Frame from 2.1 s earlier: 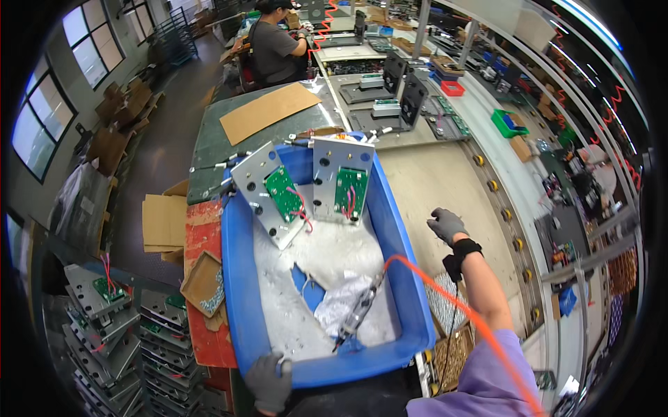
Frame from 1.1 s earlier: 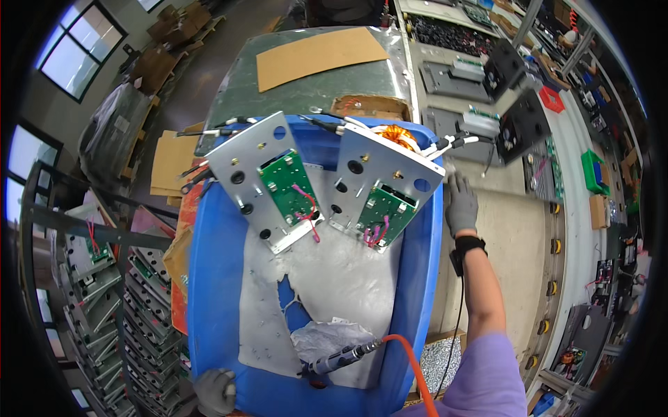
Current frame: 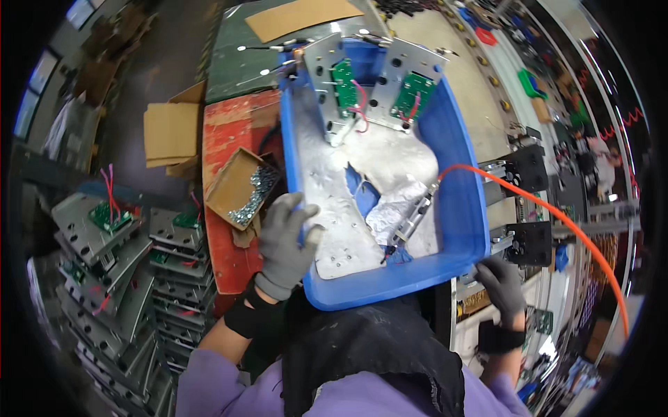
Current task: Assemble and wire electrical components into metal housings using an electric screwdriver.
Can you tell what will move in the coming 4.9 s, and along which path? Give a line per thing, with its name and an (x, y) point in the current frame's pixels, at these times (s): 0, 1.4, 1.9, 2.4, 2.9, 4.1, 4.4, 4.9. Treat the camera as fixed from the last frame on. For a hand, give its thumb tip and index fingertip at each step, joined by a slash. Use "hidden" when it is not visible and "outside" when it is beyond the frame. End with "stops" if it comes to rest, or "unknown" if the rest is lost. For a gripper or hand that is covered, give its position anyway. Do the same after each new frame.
silver metal plate with green circuit board: (405, 85) (403, 83) (488, 34) (497, 134) (475, 166) (491, 159) stops
silver metal plate with green circuit board: (336, 88) (336, 88) (336, 88) (336, 88) (336, 88) (359, 96) (563, 104) (600, 209)
silver power screwdriver with orange hose: (413, 220) (415, 228) (425, 267) (429, 278) (434, 281) (399, 277) (397, 290) (407, 281)
beige pallet board carrying dark housings: (517, 219) hidden (506, 232) stops
left hand: (313, 227)/(310, 210) (427, 265)/(405, 241) (435, 297)/(417, 269) (447, 303)/(426, 279) (449, 301)/(433, 275) (389, 327)/(375, 291) (390, 328)/(391, 293) (416, 324)/(411, 292)
right hand: (481, 271)/(479, 266) (409, 57)/(410, 40) (532, 27)/(528, 15) (525, 114)/(527, 118) (506, 153)/(511, 157) (386, 69)/(377, 62) (617, 122)/(621, 105) (618, 222)/(623, 225)

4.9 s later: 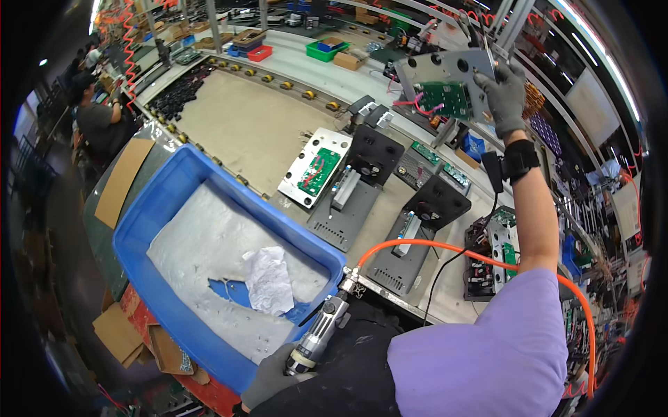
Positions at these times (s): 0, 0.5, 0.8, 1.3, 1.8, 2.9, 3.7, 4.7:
silver metal plate with green circuit board: (447, 89) (447, 153) (425, 129) (409, 110) (373, 112) (350, 125) (356, 127) (366, 129)
silver power screwdriver with orange hose: (318, 332) (340, 318) (345, 312) (339, 321) (343, 320) (360, 324) (354, 320) (355, 342)
left hand: (318, 375)/(304, 349) (347, 347)/(329, 318) (354, 338)/(335, 311) (340, 348)/(327, 320) (350, 345)/(334, 319) (368, 342)/(345, 323) (369, 335)/(344, 320) (372, 302)/(345, 299)
right hand: (476, 75)/(487, 68) (474, 143)/(479, 144) (444, 120)/(452, 119) (407, 111)/(414, 106) (370, 115)/(374, 117) (349, 124)/(353, 123) (348, 112)/(348, 110) (291, 245)/(287, 245)

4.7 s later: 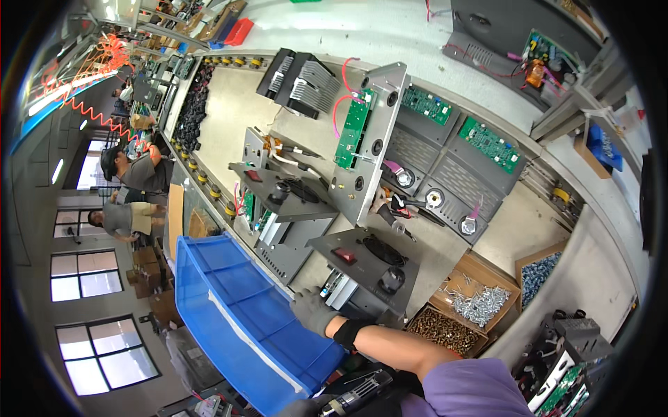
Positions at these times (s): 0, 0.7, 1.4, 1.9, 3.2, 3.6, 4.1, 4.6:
silver power screwdriver with orange hose: (360, 393) (363, 395) (378, 370) (388, 352) (430, 334) (333, 408) hidden hidden
left hand: (330, 414)/(325, 391) (349, 397)/(346, 374) (352, 372)/(351, 359) (360, 362)/(353, 359) (275, 402)/(266, 397) stops
right hand: (303, 308)/(302, 304) (315, 333)/(312, 328) (326, 351)/(323, 348) (338, 339)/(334, 342) (426, 342)/(426, 327) (264, 345)/(254, 336) (280, 323)/(279, 320) (293, 346)/(292, 344)

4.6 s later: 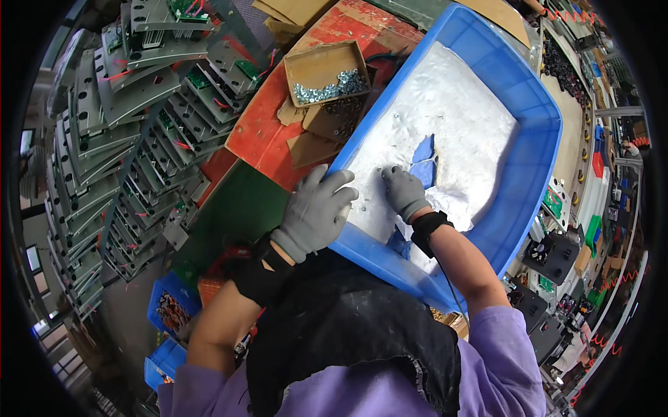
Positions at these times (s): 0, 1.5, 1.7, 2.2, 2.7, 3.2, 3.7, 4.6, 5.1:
left hand: (342, 206)/(352, 196) (353, 217)/(356, 202) (350, 222)/(358, 202) (348, 224)/(354, 204) (344, 217)/(351, 201) (345, 214)/(351, 199) (346, 214)/(352, 199) (350, 213)/(354, 199) (354, 214)/(359, 200)
right hand: (390, 183)/(385, 175) (406, 127)/(407, 121) (416, 88)/(420, 81) (391, 147)/(388, 144) (365, 206)/(360, 203) (365, 204)/(365, 202) (396, 84)/(400, 82) (400, 171)/(399, 168) (393, 157)/(397, 153)

